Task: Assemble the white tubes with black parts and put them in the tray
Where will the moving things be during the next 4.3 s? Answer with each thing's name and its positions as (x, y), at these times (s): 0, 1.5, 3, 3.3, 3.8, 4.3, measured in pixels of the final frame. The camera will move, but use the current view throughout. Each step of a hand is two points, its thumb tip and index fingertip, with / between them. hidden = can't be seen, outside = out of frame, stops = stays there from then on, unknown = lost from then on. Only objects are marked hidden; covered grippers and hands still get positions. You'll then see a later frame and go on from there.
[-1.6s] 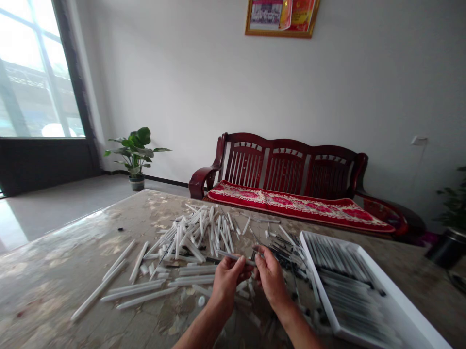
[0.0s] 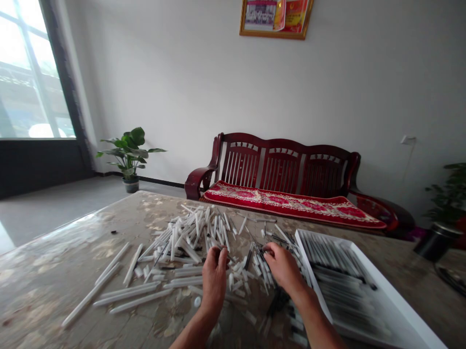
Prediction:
white pen tube: (217, 249) (229, 254) (247, 254) (327, 266) (336, 268) hidden
translucent pen cap: (265, 251) (251, 254) (263, 257) hidden hidden hidden
left hand: (227, 247)/(226, 256) (233, 250)/(228, 253) (243, 256)/(239, 254) (236, 251)/(232, 251) (228, 248)/(225, 248) (221, 244)/(220, 246)
right hand: (267, 254)/(262, 251) (247, 254)/(250, 250) (268, 259)/(265, 259) (337, 268)/(332, 268) (353, 279)/(346, 279) (297, 262)/(291, 261)

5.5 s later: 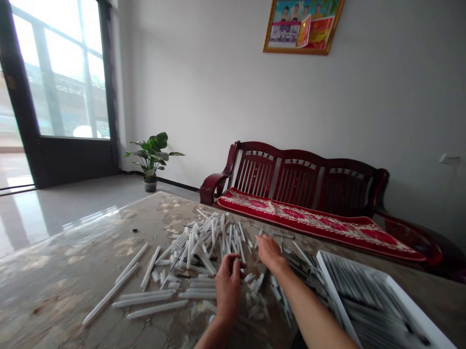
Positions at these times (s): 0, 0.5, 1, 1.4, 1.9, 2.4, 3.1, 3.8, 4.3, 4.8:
white pen tube: hidden (235, 258) (248, 268) (244, 264) (244, 265) (234, 263) (237, 268) (257, 281) (253, 279) (250, 273)
black pen refill: hidden hidden hidden hidden (285, 271) (270, 284) (271, 291) (274, 293) hidden hidden
left hand: (241, 257)/(241, 259) (242, 258)/(243, 261) (258, 272)/(258, 272) (253, 264)/(250, 263) (250, 266)/(247, 263) (240, 262)/(239, 263) (241, 265)/(241, 265) (265, 277)/(262, 280) (265, 283)/(264, 279) (258, 277)/(258, 274)
right hand: (262, 243)/(255, 240) (258, 255)/(254, 258) (272, 261)/(268, 256) (293, 291)/(289, 287) (299, 292)/(289, 285) (279, 294)/(272, 292) (278, 300)/(269, 296) (280, 294)/(274, 295) (293, 270)/(285, 271) (323, 323)/(306, 314)

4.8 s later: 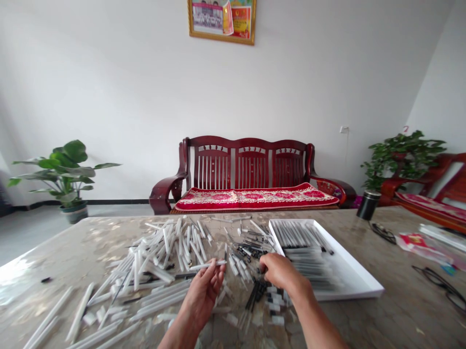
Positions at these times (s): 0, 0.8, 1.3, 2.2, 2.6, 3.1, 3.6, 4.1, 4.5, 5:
small pen tip: (261, 268) (242, 252) (230, 260) (228, 263) hidden hidden hidden hidden hidden hidden
left hand: (216, 265)/(215, 262) (219, 265)/(216, 263) (217, 265)/(214, 261) (221, 264)/(217, 265) (226, 266)/(219, 266) stops
right hand: (272, 275)/(261, 275) (243, 256)/(240, 254) (228, 260)/(232, 258) (230, 263)/(231, 268) (232, 258)/(230, 273) (232, 260)/(231, 276) (233, 259)/(233, 276) (232, 261)/(231, 272) (234, 259)/(233, 275) (233, 260)/(233, 277)

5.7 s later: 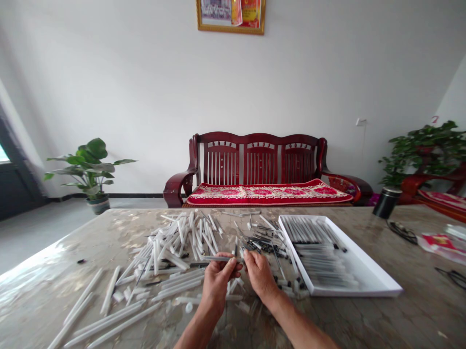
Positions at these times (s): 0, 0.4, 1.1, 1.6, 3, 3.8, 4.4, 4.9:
white pen tube: (220, 259) (220, 259) (240, 290) (225, 256) (205, 257) (208, 255) (217, 256) (218, 256)
left hand: (237, 258)/(232, 259) (238, 258)/(233, 259) (245, 265)/(246, 278) (225, 251)/(222, 250) (212, 248)/(211, 257) (216, 249)/(215, 254) stops
right hand: (244, 248)/(247, 267) (243, 249)/(245, 265) (248, 244)/(249, 260) (279, 253)/(278, 250) (277, 252)/(267, 251) (261, 257)/(253, 256) (246, 259)/(237, 256) (246, 257)/(237, 256)

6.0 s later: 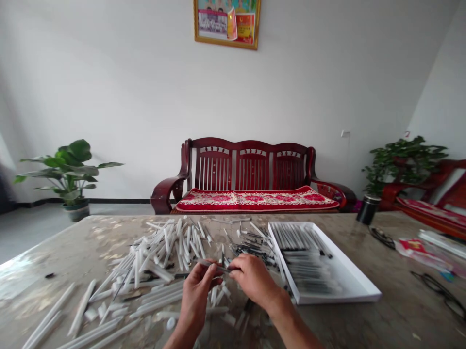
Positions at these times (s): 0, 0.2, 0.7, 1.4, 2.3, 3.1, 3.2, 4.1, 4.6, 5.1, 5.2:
white pen tube: (224, 269) (238, 256) (306, 252) hidden hidden hidden hidden hidden hidden hidden hidden
white pen tube: hidden hidden hidden hidden (170, 266) (197, 264) (195, 259) (196, 266) (202, 268) (212, 269) (211, 268)
black pen refill: hidden hidden hidden hidden hidden hidden (243, 255) (228, 266) (228, 271) hidden hidden
left hand: (217, 264)/(215, 263) (215, 261)/(212, 257) (202, 259)/(203, 258) (198, 259)/(201, 258) (169, 262)/(171, 260) (203, 265)/(208, 260) (203, 260)/(205, 260) (203, 259)/(202, 262) (212, 258)/(213, 265) (228, 268)/(228, 272) (223, 265)/(220, 268)
right hand: (233, 271)/(225, 273) (247, 261)/(240, 262) (317, 254)/(310, 256) (297, 268)/(296, 251) (203, 261)/(206, 251) (223, 259)/(224, 271) (245, 255)/(245, 258) (233, 263)/(230, 268) (230, 270)/(227, 275) (235, 254)/(230, 243) (243, 245)/(240, 241)

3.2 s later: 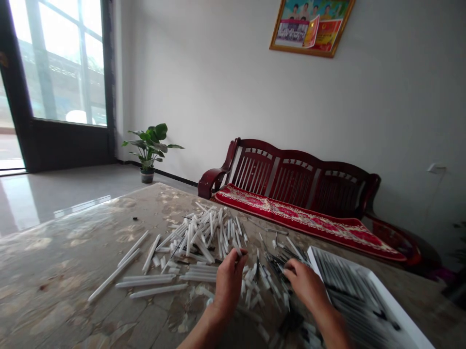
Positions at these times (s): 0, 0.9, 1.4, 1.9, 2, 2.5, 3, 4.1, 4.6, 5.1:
white pen tube: (237, 253) (236, 259) (243, 264) (253, 271) (250, 268) (246, 264) (247, 264) (251, 267) stops
black pen refill: (281, 269) (267, 274) (267, 280) hidden hidden hidden hidden hidden hidden hidden
small pen tip: hidden hidden hidden hidden hidden (291, 273) (271, 269) (270, 275) (269, 276) (274, 279)
left hand: (246, 257)/(247, 258) (243, 256)/(243, 258) (255, 260)/(252, 266) (271, 277)/(268, 281) (262, 271)/(259, 273) (254, 267)/(253, 265) (258, 264)/(254, 263) (266, 271)/(259, 271) (267, 269)/(259, 270) (271, 274)/(264, 274)
right hand: (283, 271)/(282, 274) (273, 274)/(268, 277) (270, 280)/(265, 283) (282, 267)/(275, 252) (288, 261)/(282, 254) (294, 281)/(287, 276) (274, 269)/(273, 267) (273, 272)/(267, 282) (272, 274)/(272, 286) (277, 275)/(274, 293)

